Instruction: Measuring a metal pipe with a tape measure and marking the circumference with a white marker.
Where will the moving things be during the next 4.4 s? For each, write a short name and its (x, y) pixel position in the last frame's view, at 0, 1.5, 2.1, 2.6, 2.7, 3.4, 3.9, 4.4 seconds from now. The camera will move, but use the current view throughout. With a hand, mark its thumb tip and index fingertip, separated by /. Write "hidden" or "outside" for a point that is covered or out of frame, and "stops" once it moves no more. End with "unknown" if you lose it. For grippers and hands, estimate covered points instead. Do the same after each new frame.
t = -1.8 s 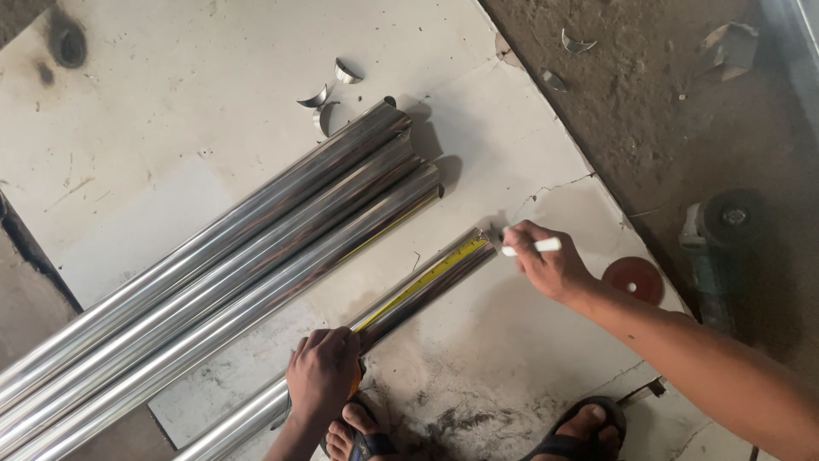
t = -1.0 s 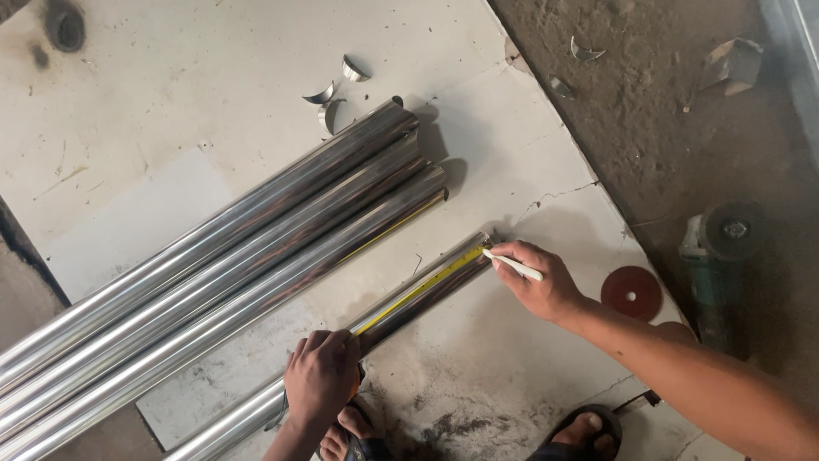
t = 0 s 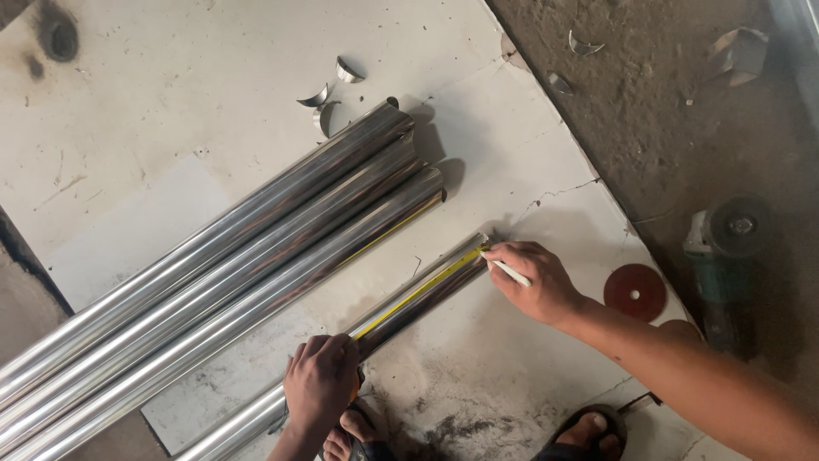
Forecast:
shiny steel pipe: (370, 330) (374, 334) (373, 334) (373, 334) (373, 334) (358, 353) (371, 350) (383, 337)
orange tape measure: (354, 380) (357, 384) (357, 384) (358, 384) (358, 384) (432, 428) (496, 357) (518, 348)
white marker: (509, 271) (517, 265) (514, 267) (510, 276) (506, 279) (502, 377) (502, 348) (518, 324)
left hand: (350, 347)/(352, 347) (355, 348)/(353, 345) (356, 348)/(355, 345) (355, 349)/(354, 346) (356, 348)/(354, 347) (441, 380)/(439, 362) (425, 360)/(384, 314) (374, 364)/(369, 318)
right hand: (491, 267)/(487, 256) (500, 268)/(495, 264) (498, 269)/(493, 263) (495, 275)/(490, 263) (492, 277)/(485, 262) (478, 386)/(457, 373) (499, 386)/(509, 351) (518, 361)/(518, 318)

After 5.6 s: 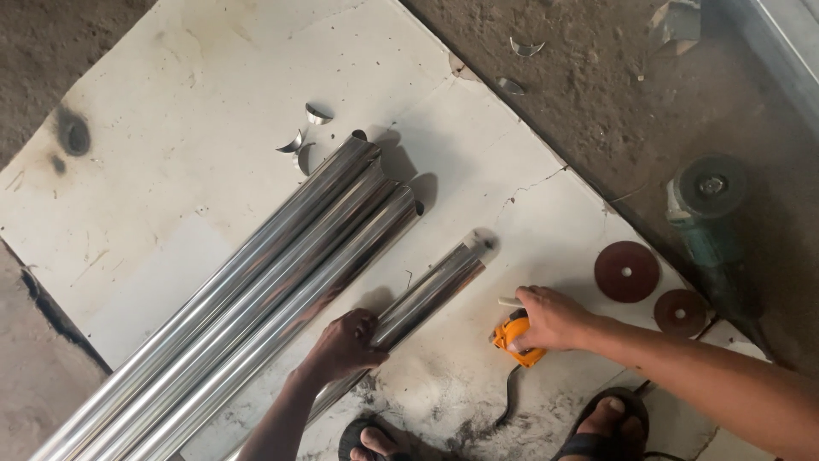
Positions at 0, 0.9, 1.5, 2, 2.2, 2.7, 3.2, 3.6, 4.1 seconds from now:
shiny steel pipe: (380, 333) (320, 393) (320, 393) (318, 352) (310, 350) (300, 349) (285, 346) (293, 343) (303, 341)
orange tape measure: (518, 341) (473, 366) (351, 343) (343, 396) (342, 401) (333, 393) (325, 394) (330, 394) (333, 395)
white marker: (511, 303) (467, 329) (499, 204) (470, 209) (471, 213) (466, 217) (474, 224) (481, 232) (481, 232)
left hand: (382, 358)/(375, 320) (434, 374)/(408, 319) (369, 328)/(357, 320) (354, 347)/(340, 368) (354, 351)/(345, 371) (342, 347)/(341, 347) (341, 354)/(338, 358) (352, 346)/(350, 359) (348, 352)/(345, 361)
right hand: (512, 350)/(516, 307) (461, 372)/(450, 329) (474, 221)/(493, 235) (453, 225)/(466, 233) (453, 231)/(462, 235) (451, 231)/(457, 237) (462, 258)/(463, 233) (468, 266)/(475, 250) (467, 267)/(468, 246)

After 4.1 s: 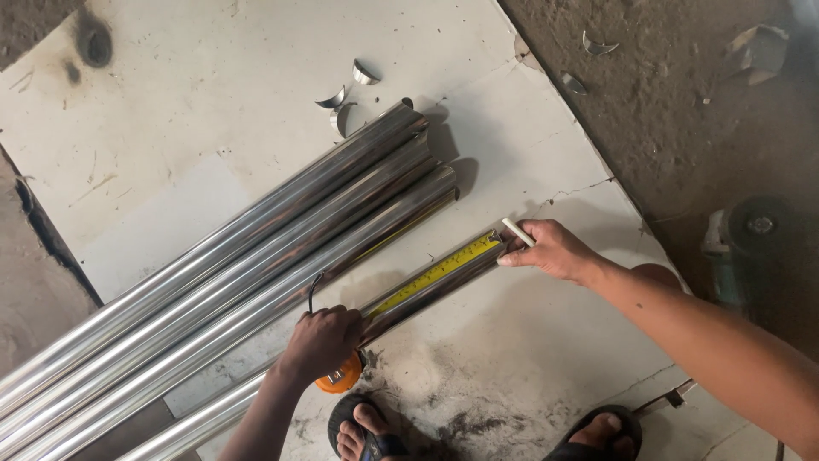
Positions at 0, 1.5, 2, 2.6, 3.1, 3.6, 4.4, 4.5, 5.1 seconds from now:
white marker: (518, 232) (542, 233) (534, 248) (519, 257) (517, 259) (515, 265) (523, 253) stops
right hand: (498, 264)/(500, 243) (532, 214)/(521, 235) (513, 258)/(510, 245) (505, 261)/(501, 250) stops

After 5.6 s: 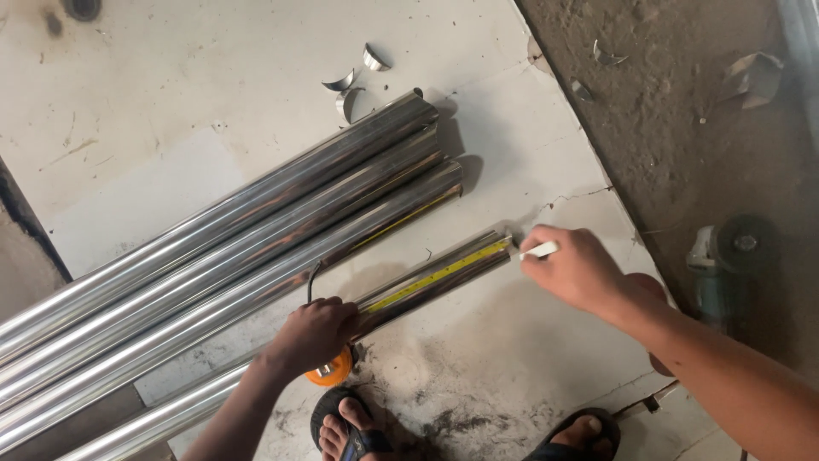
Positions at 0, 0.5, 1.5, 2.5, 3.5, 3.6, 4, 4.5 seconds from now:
shiny steel pipe: (366, 315) (355, 316) (367, 334) (357, 313) stops
orange tape measure: (329, 365) (315, 321) (318, 289) stops
white marker: (539, 251) (550, 253) (572, 236) (543, 225) (535, 224) stops
left hand: (359, 327)/(352, 328) (347, 304)/(330, 266) (407, 336)/(403, 301) (406, 314)/(400, 278) stops
right hand: (533, 262)/(527, 258) (547, 270)/(537, 264) (553, 241)/(555, 241) (523, 230)/(522, 224) (516, 231)/(517, 225) (519, 232)/(518, 227) (515, 228)/(515, 224) (515, 226)/(515, 220)

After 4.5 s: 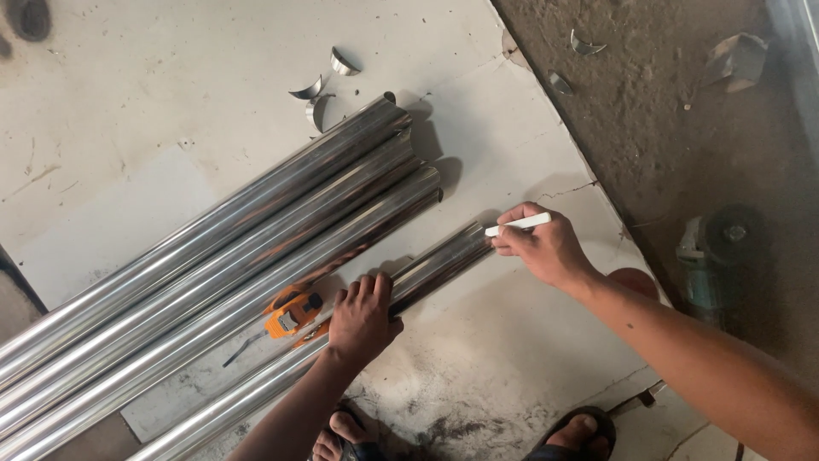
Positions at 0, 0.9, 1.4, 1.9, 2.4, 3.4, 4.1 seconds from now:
right hand: (496, 234)/(498, 227) (500, 237)/(501, 231) (499, 244)/(498, 238) (500, 248)/(498, 242) (497, 244)/(497, 240) (502, 249)/(498, 245) (502, 251)/(497, 249)

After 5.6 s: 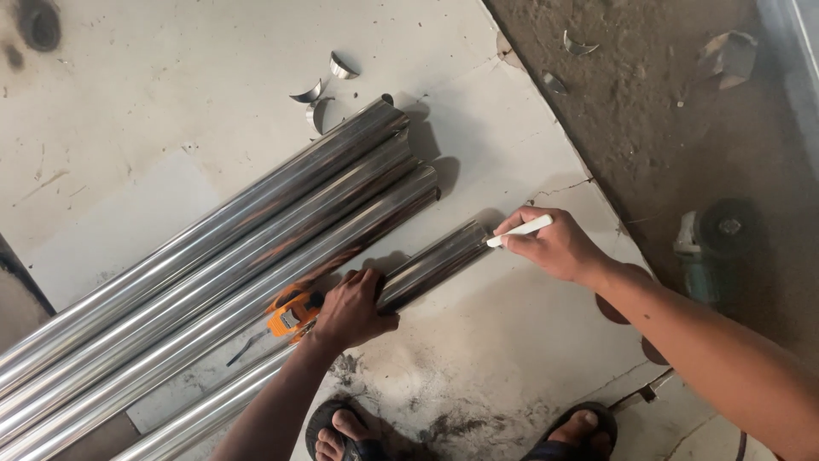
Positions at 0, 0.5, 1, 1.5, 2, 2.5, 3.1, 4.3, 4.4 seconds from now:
shiny steel pipe: (335, 323) (338, 324) (340, 328) (334, 353) (331, 352) (331, 355) (332, 350) stops
white marker: (521, 230) (513, 214) (512, 214) (493, 225) (495, 231) (502, 238) (498, 233) stops
left hand: (408, 321)/(379, 290) (400, 328)/(376, 288) (393, 329)/(376, 303) (396, 340)/(386, 301) (394, 340)/(386, 307) (393, 340)/(384, 311) (394, 338)/(385, 303) (400, 347)/(386, 308) (402, 347)/(385, 309)
right hand: (508, 245)/(503, 241) (503, 229)/(497, 225) (499, 233)/(494, 229) (488, 243)/(489, 245) (490, 249)/(490, 251) (493, 252)/(493, 258) (487, 252)/(492, 253) (499, 245)/(501, 249) (498, 247)/(499, 250)

